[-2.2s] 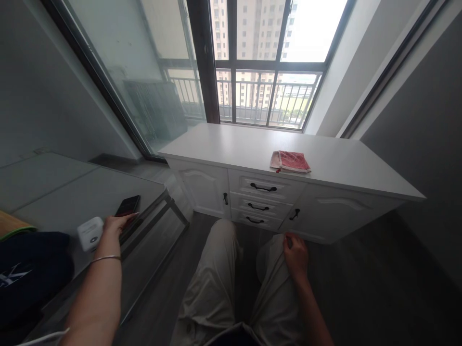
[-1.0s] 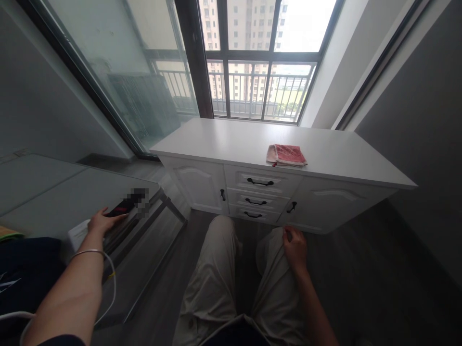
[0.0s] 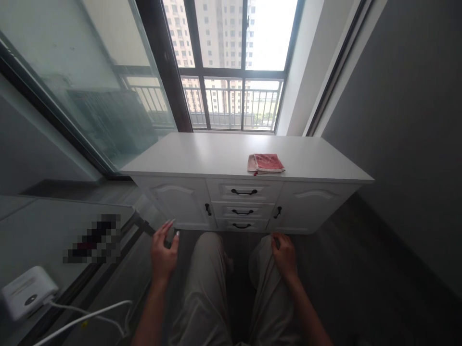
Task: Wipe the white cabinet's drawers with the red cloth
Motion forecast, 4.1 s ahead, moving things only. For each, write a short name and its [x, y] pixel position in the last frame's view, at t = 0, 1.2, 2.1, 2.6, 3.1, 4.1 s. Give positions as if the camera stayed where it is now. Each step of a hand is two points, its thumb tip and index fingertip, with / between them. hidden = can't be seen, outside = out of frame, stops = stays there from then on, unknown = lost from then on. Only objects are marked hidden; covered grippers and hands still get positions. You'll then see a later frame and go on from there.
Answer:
white drawer with black handle: [244, 190] [245, 191] [245, 201] [245, 220] [245, 223] [243, 226]
left hand: [177, 232]/[174, 221] [255, 191]/[251, 187] [252, 209]/[250, 211] [251, 236]/[253, 237] [250, 243]/[256, 240] [180, 247]/[183, 242]
right hand: [274, 239]/[270, 237] [277, 240]/[277, 234] [291, 243]/[292, 238] [301, 246]/[301, 242] [299, 206]/[300, 197] [269, 176]/[262, 168]

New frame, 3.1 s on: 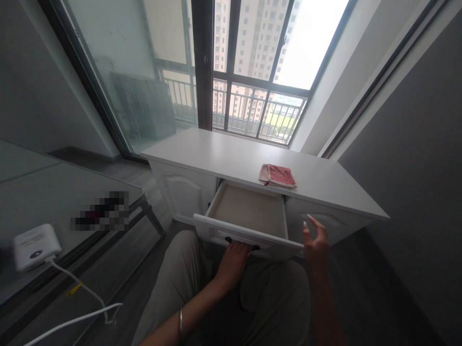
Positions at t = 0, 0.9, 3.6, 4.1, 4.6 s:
red cloth: [278, 176] [276, 181] [243, 194] [246, 195] [246, 224]
left hand: [248, 252]/[253, 251] [179, 239]/[182, 235] [187, 237]/[187, 231] stops
right hand: [306, 226]/[308, 218] [279, 189]/[273, 180] [243, 200]/[237, 192] [249, 204]/[246, 203] [254, 227]/[250, 229]

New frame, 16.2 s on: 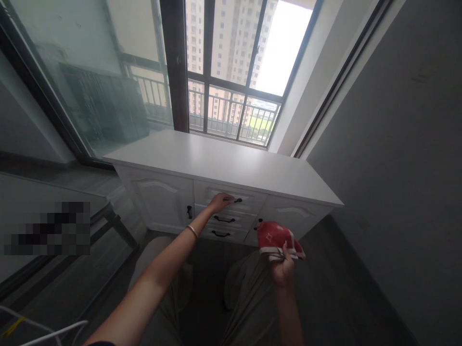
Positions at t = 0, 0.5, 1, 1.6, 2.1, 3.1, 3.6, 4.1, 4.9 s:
red cloth: [279, 241] [259, 215] [243, 196] [205, 193] [207, 202] [259, 202] [260, 217] [275, 216] [270, 240]
left hand: [233, 200]/[234, 200] [174, 241]/[177, 239] [175, 240]/[178, 241] [174, 240]/[176, 241] [175, 240]/[177, 241] [178, 240]/[179, 241] [178, 240]/[180, 241] [178, 240]/[181, 240] [227, 230]/[225, 223]

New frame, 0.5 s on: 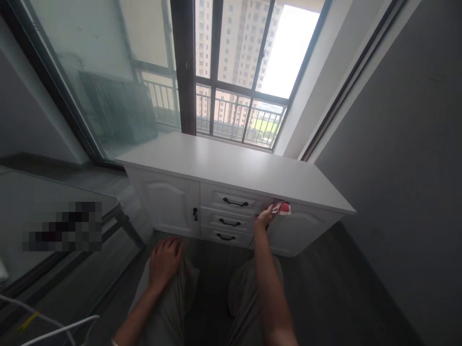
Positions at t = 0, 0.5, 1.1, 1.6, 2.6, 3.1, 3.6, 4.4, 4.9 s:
red cloth: [265, 219] [250, 199] [211, 195] [213, 204] [266, 205] [267, 220] [283, 220] [276, 245] [282, 248]
left hand: [180, 243]/[183, 241] [182, 242]/[184, 243] [180, 242]/[182, 243] [181, 242]/[183, 242] [184, 242]/[185, 243] [184, 242]/[186, 243] [184, 242]/[187, 242] [232, 233]/[230, 226] [233, 235]/[233, 226]

